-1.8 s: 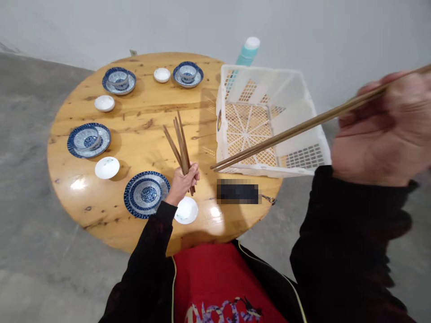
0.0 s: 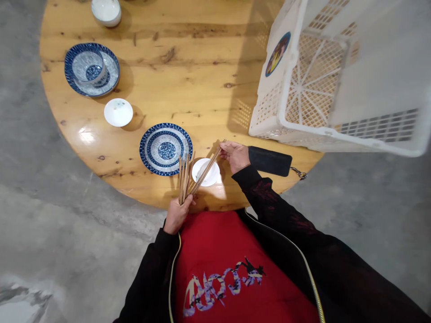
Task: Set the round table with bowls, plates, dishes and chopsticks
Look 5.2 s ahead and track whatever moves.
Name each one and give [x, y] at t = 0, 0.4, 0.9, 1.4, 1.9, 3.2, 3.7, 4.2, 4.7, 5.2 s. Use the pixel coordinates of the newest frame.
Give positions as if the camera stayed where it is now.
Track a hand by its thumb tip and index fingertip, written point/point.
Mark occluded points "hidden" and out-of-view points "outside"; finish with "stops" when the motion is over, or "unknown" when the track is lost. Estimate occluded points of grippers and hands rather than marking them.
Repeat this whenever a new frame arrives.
bunch of wooden chopsticks: [183, 183] [184, 183] [183, 183] [177, 195] [158, 192] [157, 193] [156, 188] [159, 184] [183, 244] [199, 300]
left hand: [193, 195]/[194, 205] [193, 196]/[195, 205] [191, 195]/[194, 199] [179, 206]/[180, 203] [164, 205]/[166, 202] [162, 204]/[166, 209] [163, 201]/[167, 208] [164, 200]/[170, 202] [195, 255]/[198, 249] [214, 318]/[217, 300]
right hand: [218, 142]/[222, 148] [216, 144]/[220, 150] [217, 144]/[220, 149] [235, 150]/[235, 158] [208, 172]/[211, 171] [199, 177]/[199, 172] [213, 181]/[211, 176] [195, 214]/[189, 211] [218, 249]/[210, 243] [231, 317]/[218, 291]

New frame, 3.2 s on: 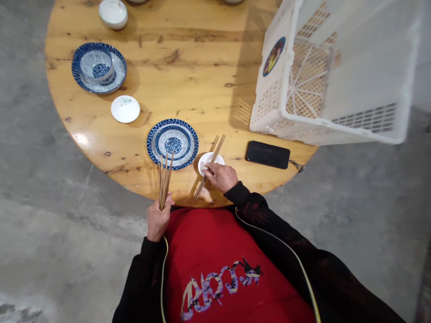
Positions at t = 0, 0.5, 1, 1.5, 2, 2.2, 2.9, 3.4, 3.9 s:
pair of wooden chopsticks: hidden hidden hidden hidden hidden [220, 285] [142, 216] [140, 197] [141, 195]
bunch of wooden chopsticks: [164, 187] [165, 180] [168, 176] [196, 232] [216, 284] [199, 289] [41, 277] [54, 268] [46, 268]
left hand: [170, 197]/[173, 203] [172, 192]/[176, 200] [175, 190]/[179, 194] [209, 241]/[209, 238] [233, 300]/[233, 286] [218, 304]/[220, 290] [44, 270]/[72, 248] [60, 265]/[86, 245] [52, 265]/[79, 245]
right hand: [205, 171]/[204, 167] [221, 171]/[218, 168] [205, 204]/[198, 202] [228, 238]/[219, 233] [252, 293]/[235, 272] [224, 306]/[215, 283] [134, 216]/[142, 210] [136, 194]/[144, 201] [138, 193]/[146, 195]

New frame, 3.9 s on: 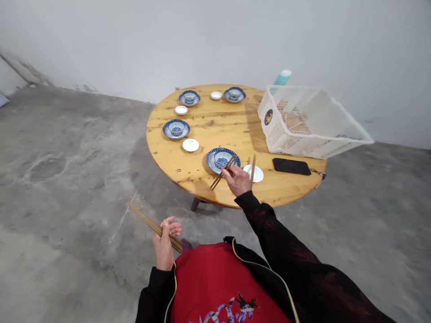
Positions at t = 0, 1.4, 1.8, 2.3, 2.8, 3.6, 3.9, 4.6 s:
pair of wooden chopsticks: [222, 173] [185, 148] [187, 143] [192, 142] [194, 144] [191, 144] stops
bunch of wooden chopsticks: [157, 228] [160, 150] [166, 144] [175, 143] [177, 144] [175, 145] [175, 146] [170, 140]
left hand: [167, 219]/[173, 219] [164, 155]/[165, 165] [168, 149]/[165, 158] [174, 149]/[172, 155] [177, 149]/[175, 155] [175, 150]/[173, 156] [176, 151]/[174, 157] [169, 143]/[170, 148]
right hand: [223, 169]/[224, 175] [186, 138]/[189, 145] [187, 135]/[191, 140] [197, 134]/[200, 137] [198, 136]/[201, 140] [195, 137]/[198, 139] [195, 136]/[199, 140] [201, 134]/[203, 135]

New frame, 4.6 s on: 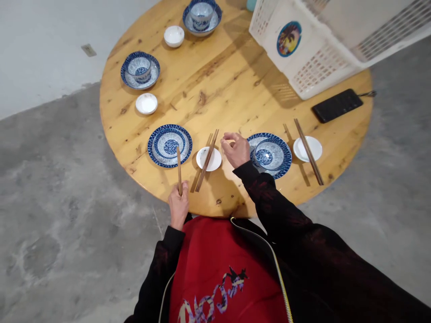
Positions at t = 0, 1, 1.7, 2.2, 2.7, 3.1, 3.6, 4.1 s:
pair of wooden chopsticks: hidden [251, 205] [94, 231] [76, 240] [81, 235] [69, 235] [14, 168] [41, 90]
bunch of wooden chopsticks: [180, 175] [204, 196] [113, 218] [107, 225] [93, 234] [61, 237] [84, 183] [83, 138]
left hand: [186, 184]/[188, 183] [218, 196]/[229, 199] [114, 206]/[129, 199] [108, 215]/[124, 208] [96, 223]/[112, 216] [61, 227]/[84, 217] [89, 187]/[104, 188] [87, 143]/[97, 155]
right hand: [220, 141]/[221, 139] [208, 175]/[214, 183] [155, 182]/[156, 183] [148, 189]/[147, 188] [144, 185]/[149, 187] [125, 191]/[133, 188] [103, 153]/[112, 159] [116, 117]/[122, 126]

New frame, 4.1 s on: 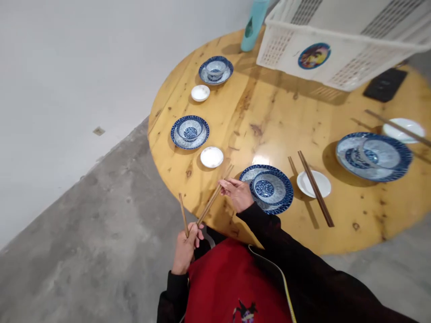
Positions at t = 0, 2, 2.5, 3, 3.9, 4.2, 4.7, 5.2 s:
pair of wooden chopsticks: [215, 196] [213, 154] [212, 155] [208, 155] stops
bunch of wooden chopsticks: [184, 218] hidden hidden hidden [172, 163] [156, 138] [143, 120] [137, 118]
right hand: [219, 181]/[220, 186] [218, 142]/[219, 148] [219, 142]/[221, 149] [229, 143]/[227, 149] [174, 145]/[176, 155] [159, 128]/[162, 138] [147, 110]/[150, 117] [143, 105]/[145, 116]

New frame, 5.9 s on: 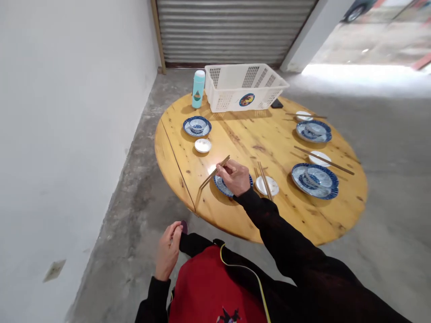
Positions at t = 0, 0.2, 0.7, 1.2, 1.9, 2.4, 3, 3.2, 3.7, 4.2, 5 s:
bunch of wooden chopsticks: [214, 172] [211, 166] [188, 162] [172, 152] [183, 150] [197, 145] [204, 135] [206, 137] stops
left hand: [179, 228]/[182, 224] [178, 210]/[183, 210] [175, 179]/[181, 185] [160, 164]/[163, 173] [168, 151]/[173, 163] [182, 152]/[182, 162] [190, 143]/[188, 149] [191, 144]/[189, 148] [193, 145]/[190, 149] [193, 144]/[191, 148] [194, 141]/[191, 147]
right hand: [218, 165]/[218, 170] [213, 162]/[214, 166] [189, 149]/[191, 156] [178, 139]/[180, 147] [196, 139]/[199, 146] [205, 136]/[207, 143] [213, 130]/[214, 135] [214, 133]/[216, 137] [215, 136]/[215, 139] stops

